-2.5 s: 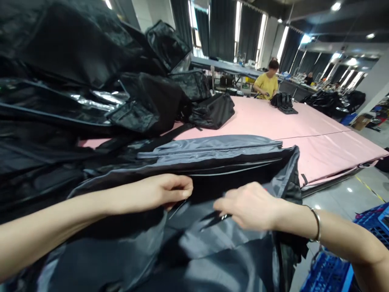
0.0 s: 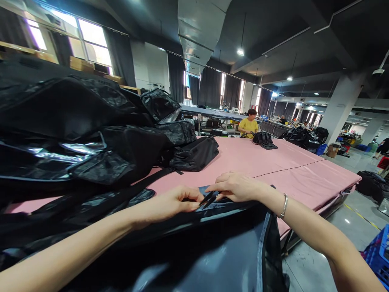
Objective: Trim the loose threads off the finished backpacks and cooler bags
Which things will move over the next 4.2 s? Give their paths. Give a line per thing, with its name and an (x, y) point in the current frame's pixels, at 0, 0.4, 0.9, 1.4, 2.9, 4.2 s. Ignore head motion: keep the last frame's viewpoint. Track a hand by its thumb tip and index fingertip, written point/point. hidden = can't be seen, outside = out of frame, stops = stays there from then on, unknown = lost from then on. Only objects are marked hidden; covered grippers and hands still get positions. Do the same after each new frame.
black backpack with gray lining: (182, 245) (181, 247) (178, 242) (178, 239) (180, 242) (193, 244)
black thread snips with red ribbon: (210, 198) (212, 200) (224, 188) (236, 182) (223, 210) (232, 212)
left hand: (203, 207)/(191, 214) (205, 207)/(196, 215) (196, 200)/(204, 203) (213, 198)/(210, 203) (187, 219)/(202, 218) (208, 202)/(206, 208)
right hand: (214, 200)/(206, 193) (214, 202)/(208, 198) (223, 194)/(222, 193) (233, 185)/(233, 183) (221, 216)/(225, 211) (233, 214)/(234, 215)

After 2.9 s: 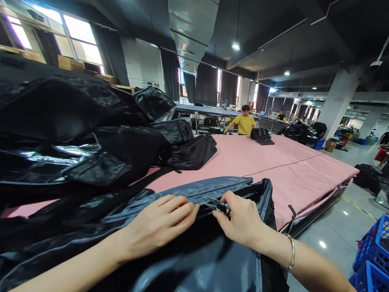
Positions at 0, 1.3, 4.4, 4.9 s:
black backpack with gray lining: (176, 239) (190, 240) hidden outside
black thread snips with red ribbon: (220, 207) (229, 208) hidden hidden
left hand: (183, 217)/(199, 215) (204, 199)/(203, 205) unknown
right hand: (217, 212)/(222, 207) (230, 210)/(231, 211) unknown

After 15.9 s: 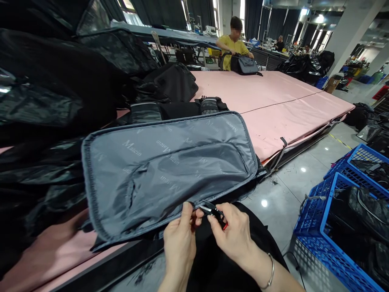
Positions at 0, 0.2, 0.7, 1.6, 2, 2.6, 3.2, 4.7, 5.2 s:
black thread snips with red ribbon: (211, 211) (212, 211) (220, 209) (210, 212) (211, 211) (210, 212) (214, 196) (204, 197) (229, 185)
left hand: (192, 204)/(196, 215) (191, 204)/(195, 215) (191, 201)/(188, 220) (188, 206)/(187, 226) (188, 206)/(189, 227) (187, 205)/(189, 226) (190, 207)/(190, 217) (189, 208)/(185, 226) (199, 198)/(198, 200)
right hand: (213, 217)/(214, 213) (213, 217)/(215, 212) (216, 213)/(220, 210) (212, 217)/(211, 213) (211, 217)/(211, 213) (210, 218)/(209, 214) (212, 202)/(211, 193) (201, 197)/(204, 197) (230, 187)/(229, 185)

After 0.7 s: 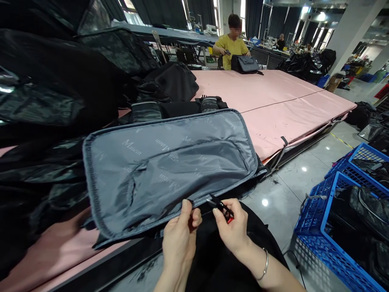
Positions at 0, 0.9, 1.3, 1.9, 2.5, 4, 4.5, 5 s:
black thread snips with red ribbon: (221, 208) (211, 211) (212, 210) (211, 211) (215, 194) (205, 195) (230, 183) (229, 185)
left hand: (192, 200)/(189, 218) (188, 205)/(188, 224) (189, 204)/(190, 225) (188, 204)/(190, 224) (191, 205)/(191, 216) (190, 206)/(186, 224) (200, 196)/(199, 199) (205, 195)/(201, 198)
right hand: (217, 212)/(220, 208) (212, 216)/(212, 211) (212, 215)/(212, 211) (211, 217)/(210, 213) (213, 200)/(212, 192) (201, 195)/(205, 196) (231, 185)/(230, 184) (226, 187)/(226, 186)

